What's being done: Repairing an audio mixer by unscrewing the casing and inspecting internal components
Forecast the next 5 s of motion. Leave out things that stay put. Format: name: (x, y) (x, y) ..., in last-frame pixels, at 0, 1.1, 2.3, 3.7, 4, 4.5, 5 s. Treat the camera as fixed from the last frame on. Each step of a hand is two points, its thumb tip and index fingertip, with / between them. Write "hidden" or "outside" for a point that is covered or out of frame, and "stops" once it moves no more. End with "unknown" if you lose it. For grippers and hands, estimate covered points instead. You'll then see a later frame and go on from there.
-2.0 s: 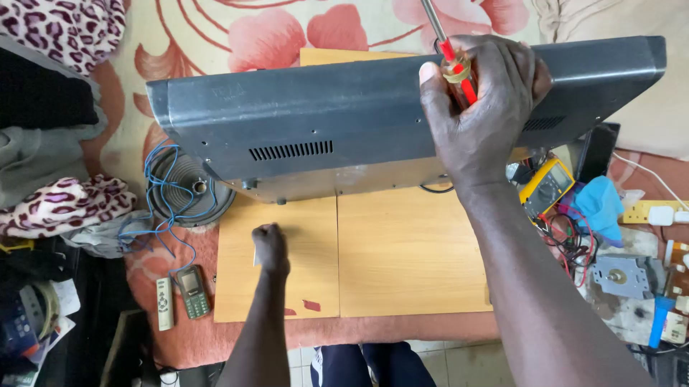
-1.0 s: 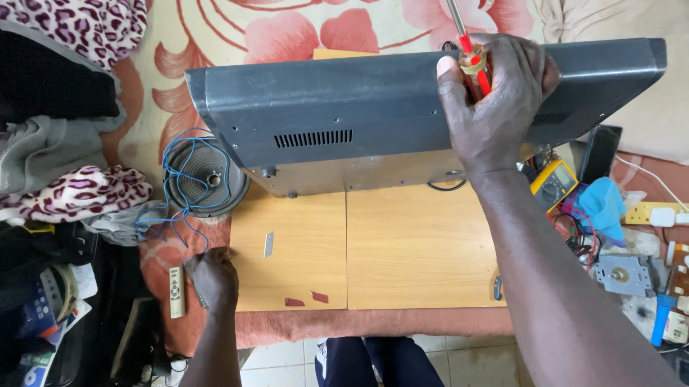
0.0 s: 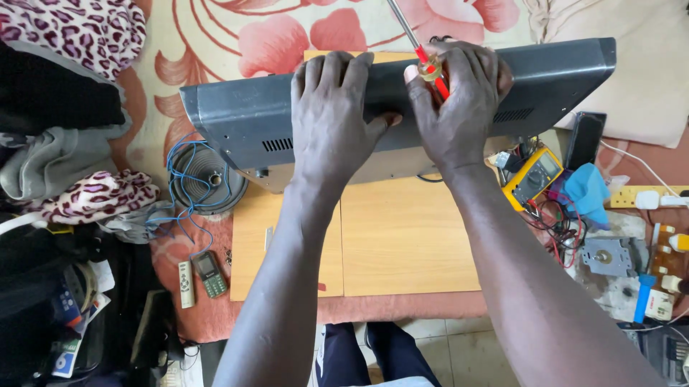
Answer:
dark grey audio mixer: (390, 120) (402, 124) (419, 136) (398, 144) (399, 142) (387, 142) (389, 140)
red-handled screwdriver: (424, 60) (439, 61) (626, 89) (637, 98) stops
left hand: (394, 119)/(366, 58) (404, 141)/(374, 83) (349, 125)/(311, 102) (262, 234)/(258, 250) (271, 249)/(258, 261) (273, 241)/(262, 241) (265, 229)/(257, 237)
right hand: (415, 73)/(425, 51) (429, 82)/(445, 64) (596, 87)/(632, 80) (608, 98)/(635, 88) (608, 97)/(627, 92) (603, 97)/(621, 92) (603, 92)/(623, 89)

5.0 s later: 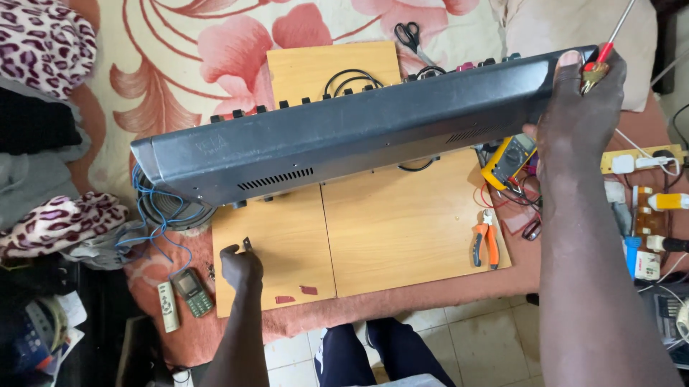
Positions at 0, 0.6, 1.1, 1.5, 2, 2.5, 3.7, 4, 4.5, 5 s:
dark grey audio mixer: (361, 129) (368, 138) (387, 156) (382, 182) (379, 214) (369, 226) (370, 232) stops
red-handled screwdriver: (605, 54) (605, 60) (634, 64) (645, 108) (628, 223) (561, 279) (483, 239) (425, 196) (411, 160) (409, 118)
small silver blade: (248, 244) (135, 133) (139, 155) (165, 195) (186, 254) hidden hidden hidden hidden (411, 124)
left hand: (244, 239)/(237, 249) (140, 148)/(146, 149) (142, 164)/(152, 164) (170, 201)/(172, 204) (203, 265)/(196, 266) (215, 296)/(223, 293) (219, 250)/(227, 256) (311, 210)/(310, 205) (390, 189)/(393, 187) (322, 151)/(311, 147)
right hand: (573, 50)/(592, 46) (576, 60)/(625, 39) (607, 79)/(634, 85) (620, 119)/(632, 122) (595, 227)/(607, 220) (534, 277)/(539, 292) (472, 248)/(484, 245) (410, 210)/(416, 205) (396, 180)/(402, 187) (409, 135)/(417, 131)

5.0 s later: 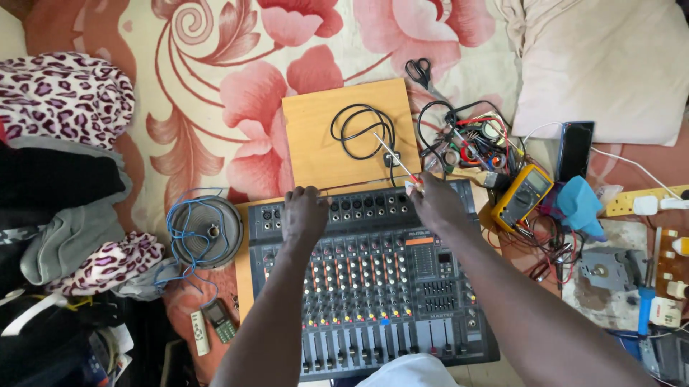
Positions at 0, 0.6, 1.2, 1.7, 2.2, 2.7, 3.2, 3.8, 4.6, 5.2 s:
dark grey audio mixer: (368, 279) (369, 279) (367, 288) (370, 289) (372, 292) (372, 294) (371, 295) (367, 298) (374, 285) (370, 284)
red-handled screwdriver: (410, 175) (403, 175) (410, 167) (420, 168) (446, 167) (520, 229) (542, 243) (530, 239) (506, 228) (498, 224)
small silver blade: (409, 187) (406, 187) (411, 179) (417, 181) (439, 178) (501, 232) hidden hidden hidden hidden
left hand: (328, 203)/(319, 199) (320, 202)/(306, 205) (303, 199)/(296, 209) (258, 207)/(251, 214) (253, 210)/(253, 229) (251, 217)/(253, 236) (238, 222)/(248, 230) (228, 247)/(239, 245) (268, 250)/(267, 263) (266, 241)/(264, 260)
right hand: (409, 193)/(418, 187) (408, 191)/(415, 184) (411, 185)/(420, 178) (420, 186)/(429, 174) (441, 185)/(452, 177) (495, 232)/(504, 236) (509, 240)/(521, 248) (501, 241)/(504, 248) (478, 229)/(487, 233) (476, 230)/(485, 237)

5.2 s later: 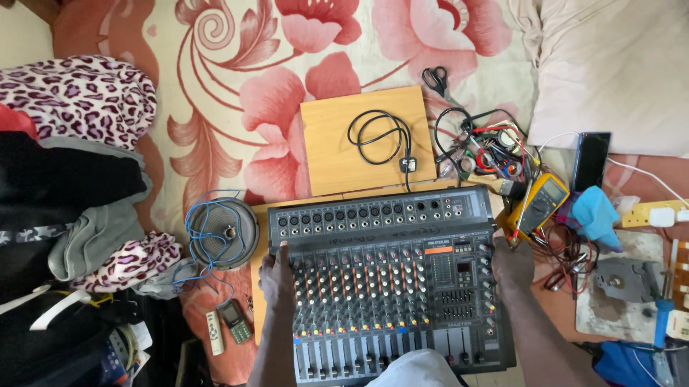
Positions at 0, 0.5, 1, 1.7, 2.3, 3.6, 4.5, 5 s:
dark grey audio mixer: (388, 285) (386, 269) (378, 237) (378, 243) (380, 249) (385, 264) (385, 270) (377, 267)
red-handled screwdriver: (517, 229) (514, 212) (501, 177) (498, 179) (523, 194) (581, 249) (399, 176) (402, 178)
left hand: (289, 240)/(285, 259) (288, 220)/(282, 238) (280, 186)/(277, 203) (267, 205)/(272, 213) (260, 219)/(266, 224) (221, 238)/(246, 240) (237, 220)/(260, 237) (357, 208)/(341, 219)
right hand: (494, 234)/(502, 242) (492, 220)/(503, 228) (479, 182)/(488, 197) (478, 187)/(486, 197) (501, 198)/(505, 210) (548, 246)/(548, 247) (397, 193)/(409, 191) (398, 191)/(412, 192)

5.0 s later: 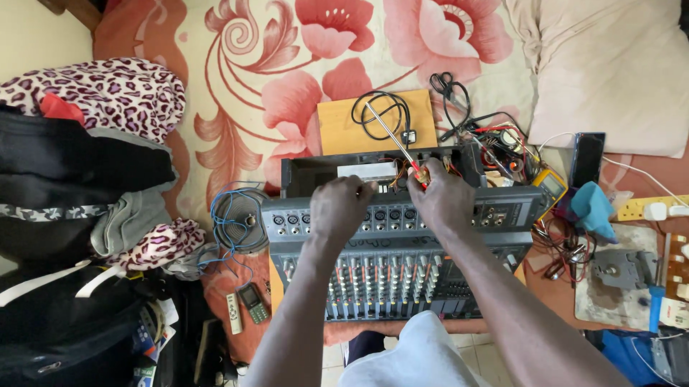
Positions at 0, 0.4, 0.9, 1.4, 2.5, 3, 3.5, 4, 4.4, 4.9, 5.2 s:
dark grey audio mixer: (390, 242) (392, 245) (399, 254) (403, 278) (391, 262) (390, 248) stops
red-handled screwdriver: (412, 163) (415, 176) (431, 206) (484, 208) (455, 214) (412, 214) (410, 214) (417, 202) (403, 193) (405, 209) (405, 210)
left hand: (373, 188)/(358, 199) (401, 227)/(374, 219) (412, 265)/(374, 248) (426, 308)/(370, 296) (423, 298)/(369, 287) (420, 281)/(369, 271) (416, 280)/(367, 265) (395, 207)/(400, 228) (431, 179)/(424, 201) (400, 197)/(402, 208) (400, 199)/(399, 208)
right hand: (409, 175)/(421, 177) (411, 186)/(423, 186) (432, 214)/(444, 213) (481, 221)/(501, 216) (459, 233)/(461, 216) (415, 232)/(424, 221) (411, 230)/(426, 226) (422, 228)/(424, 217) (415, 219)/(415, 203) (403, 226)/(412, 204) (400, 220)/(406, 201)

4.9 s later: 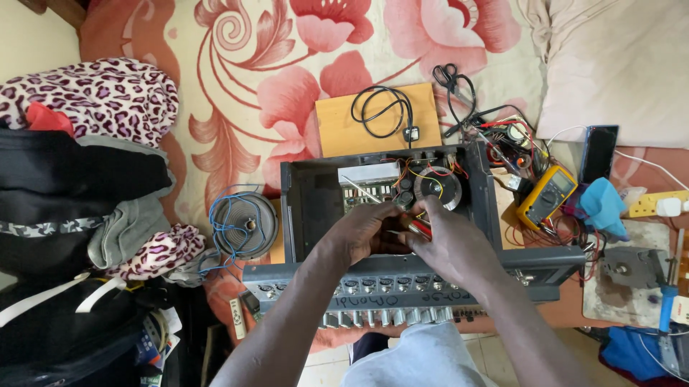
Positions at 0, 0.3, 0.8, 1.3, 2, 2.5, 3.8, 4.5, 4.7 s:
dark grey audio mixer: (393, 269) (393, 269) (393, 269) (386, 266) (383, 261) (382, 264) (385, 255) (388, 268) (388, 268)
red-handled screwdriver: (409, 220) (409, 221) (396, 216) (370, 214) (313, 225) (318, 205) (326, 213) (340, 209) (335, 222)
left hand: (403, 207)/(406, 218) (403, 209)/(403, 217) (409, 207)/(405, 212) (372, 204)/(372, 213) (312, 218)/(316, 217) (317, 211)/(318, 209) (328, 226)/(324, 225) (338, 222)/(337, 227) (336, 239)/(333, 240)
right hand: (407, 240)/(416, 214) (404, 234)/(410, 212) (401, 235)/(408, 211) (403, 237)/(421, 250) (403, 246)/(429, 261) (405, 272)/(436, 280) (395, 253)/(407, 259) (401, 217)/(406, 220) (398, 234)/(401, 236)

